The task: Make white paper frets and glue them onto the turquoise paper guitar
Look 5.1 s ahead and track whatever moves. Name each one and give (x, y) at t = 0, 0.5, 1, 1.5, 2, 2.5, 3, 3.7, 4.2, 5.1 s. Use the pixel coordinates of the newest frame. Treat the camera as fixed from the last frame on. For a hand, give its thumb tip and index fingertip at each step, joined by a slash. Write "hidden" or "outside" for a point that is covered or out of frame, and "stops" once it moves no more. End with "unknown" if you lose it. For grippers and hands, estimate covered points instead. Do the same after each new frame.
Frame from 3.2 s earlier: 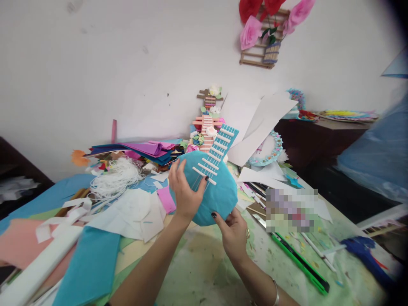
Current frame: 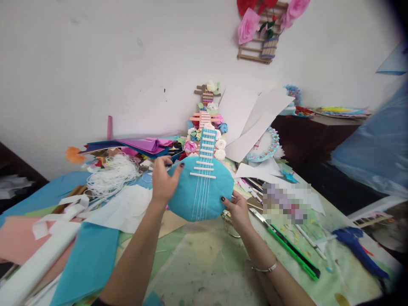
turquoise paper guitar: (201, 181) (202, 183) (227, 166) (230, 166) (229, 165) (231, 164) (234, 164) (231, 164) (233, 165) (225, 169)
left hand: (174, 164)/(166, 163) (186, 174)/(177, 164) (203, 181)/(198, 177) (204, 195)/(204, 196) (210, 191)/(207, 197) (204, 194)/(203, 194) (195, 181)/(190, 187) (203, 191)/(201, 192) (197, 182)/(195, 182) (191, 178)/(192, 179)
right hand: (217, 199)/(217, 191) (216, 200)/(217, 192) (233, 189)/(235, 184) (238, 188)/(240, 183) (235, 191)/(239, 185) (238, 190)/(241, 184) (240, 189)/(243, 184) (236, 191)/(241, 184) (238, 190)/(241, 186) (235, 191)/(237, 187)

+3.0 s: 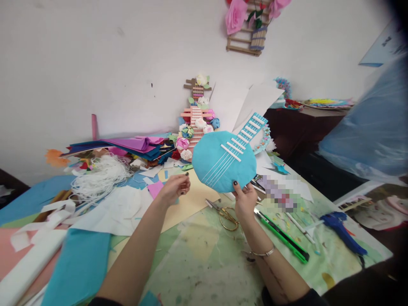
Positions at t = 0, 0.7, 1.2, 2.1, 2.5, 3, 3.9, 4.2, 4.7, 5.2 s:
turquoise paper guitar: (226, 158) (223, 158) (225, 159) (218, 164) (206, 164) (202, 162) (196, 159) stops
thin wooden stick: hidden hidden hidden hidden hidden hidden hidden (192, 214) (207, 205) (208, 204)
left hand: (187, 178)/(183, 184) (196, 188)/(194, 188) (189, 179)/(187, 179) (183, 175)/(185, 176) (134, 164)/(135, 164) (132, 167)/(132, 173) (175, 187)/(204, 186) (182, 214)/(185, 210) (130, 208)/(124, 209) (123, 204)/(123, 198)
right hand: (232, 183)/(235, 177) (229, 185)/(233, 178) (230, 184)/(234, 180) (227, 185)/(230, 181) (219, 176)/(220, 173) unknown

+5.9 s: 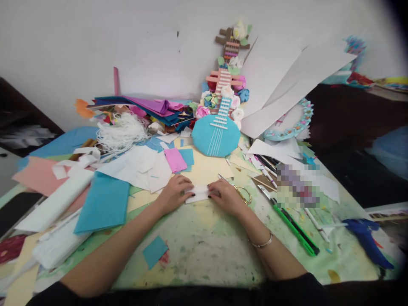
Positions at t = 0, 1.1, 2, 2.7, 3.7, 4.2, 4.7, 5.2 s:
small creased white paper piece: (198, 194) (202, 193) (201, 196) (212, 181) (221, 173) (218, 168) (202, 191) (199, 196)
left hand: (188, 194)/(189, 191) (195, 193)/(196, 194) (161, 168)/(162, 165) (171, 172)/(173, 163) (199, 229)/(204, 202) (169, 196)/(167, 184) (184, 201)/(187, 202) (184, 213)/(187, 213)
right hand: (207, 196)/(204, 195) (207, 190)/(202, 189) (209, 205)/(202, 196) (223, 181)/(219, 180) (224, 177)/(223, 180) (229, 176)/(228, 175) (205, 202)/(201, 206) (209, 208)/(205, 211)

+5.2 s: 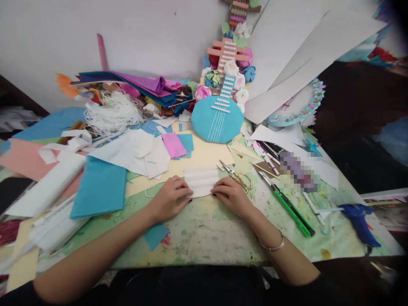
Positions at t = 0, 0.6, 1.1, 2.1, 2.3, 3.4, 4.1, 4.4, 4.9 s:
left hand: (185, 198)/(188, 198) (184, 194)/(184, 198) (184, 195)/(195, 196) (192, 204)/(200, 198) (189, 203)/(194, 201) (186, 197)/(182, 201) (185, 191)/(186, 193) (184, 200)/(191, 199) (187, 201)/(190, 200)
right hand: (210, 193)/(206, 196) (214, 193)/(213, 196) (218, 193)/(212, 194) (213, 203)/(204, 197) (216, 200)/(207, 196) (214, 191)/(213, 193) (217, 190)/(215, 190) (218, 191)/(214, 193) (218, 191)/(212, 192)

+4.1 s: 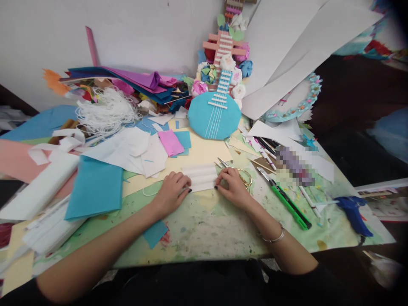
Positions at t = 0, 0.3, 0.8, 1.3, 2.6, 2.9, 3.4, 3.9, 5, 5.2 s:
left hand: (184, 189)/(185, 190) (183, 197)/(190, 197) (186, 198)/(189, 197) (186, 198)/(189, 197) (188, 195)/(189, 196) (188, 192)/(186, 196) (182, 189)/(180, 192) (183, 190)/(188, 194) (185, 187)/(184, 191) (183, 187)/(182, 190)
right hand: (215, 187)/(213, 187) (217, 188)/(212, 190) (217, 187)/(210, 188) (224, 184)/(222, 186) (201, 190)/(201, 193) (202, 188)/(201, 192) (207, 185)/(208, 187) (211, 186)/(207, 188) (212, 184)/(212, 187) (213, 184)/(212, 185)

